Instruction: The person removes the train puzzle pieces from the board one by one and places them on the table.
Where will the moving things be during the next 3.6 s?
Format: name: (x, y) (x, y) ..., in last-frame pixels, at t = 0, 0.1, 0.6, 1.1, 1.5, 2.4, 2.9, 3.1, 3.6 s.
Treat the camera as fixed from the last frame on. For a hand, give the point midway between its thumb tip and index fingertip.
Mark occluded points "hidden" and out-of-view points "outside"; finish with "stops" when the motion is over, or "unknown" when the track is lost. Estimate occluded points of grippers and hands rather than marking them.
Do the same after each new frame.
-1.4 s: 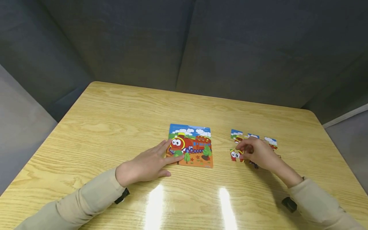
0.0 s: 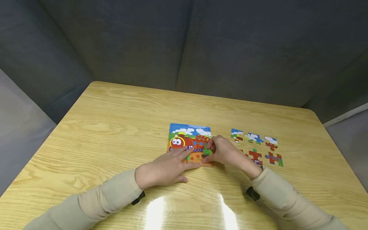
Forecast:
orange corner puzzle piece with green tree and brown patch: (204, 157) (204, 157) (202, 154) (209, 155) (233, 167) (279, 182) (284, 185) (284, 185) hidden
right hand: (210, 155) (210, 155) (208, 151) (211, 151) (232, 161) (277, 176) (280, 179) (281, 179) (260, 162)

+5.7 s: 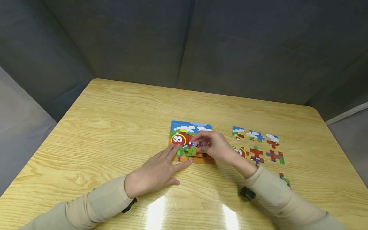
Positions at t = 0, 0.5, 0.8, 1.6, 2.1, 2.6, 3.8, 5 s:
orange edge puzzle piece with small tree and purple wheels: (195, 151) (220, 157) (239, 161) (260, 177) stops
left hand: (192, 170) (193, 170) (192, 170) (193, 170) (193, 170) (192, 169) (185, 172) (185, 172)
right hand: (200, 146) (223, 153) (242, 156) (263, 173) (263, 175) (257, 166) (187, 146) (183, 148)

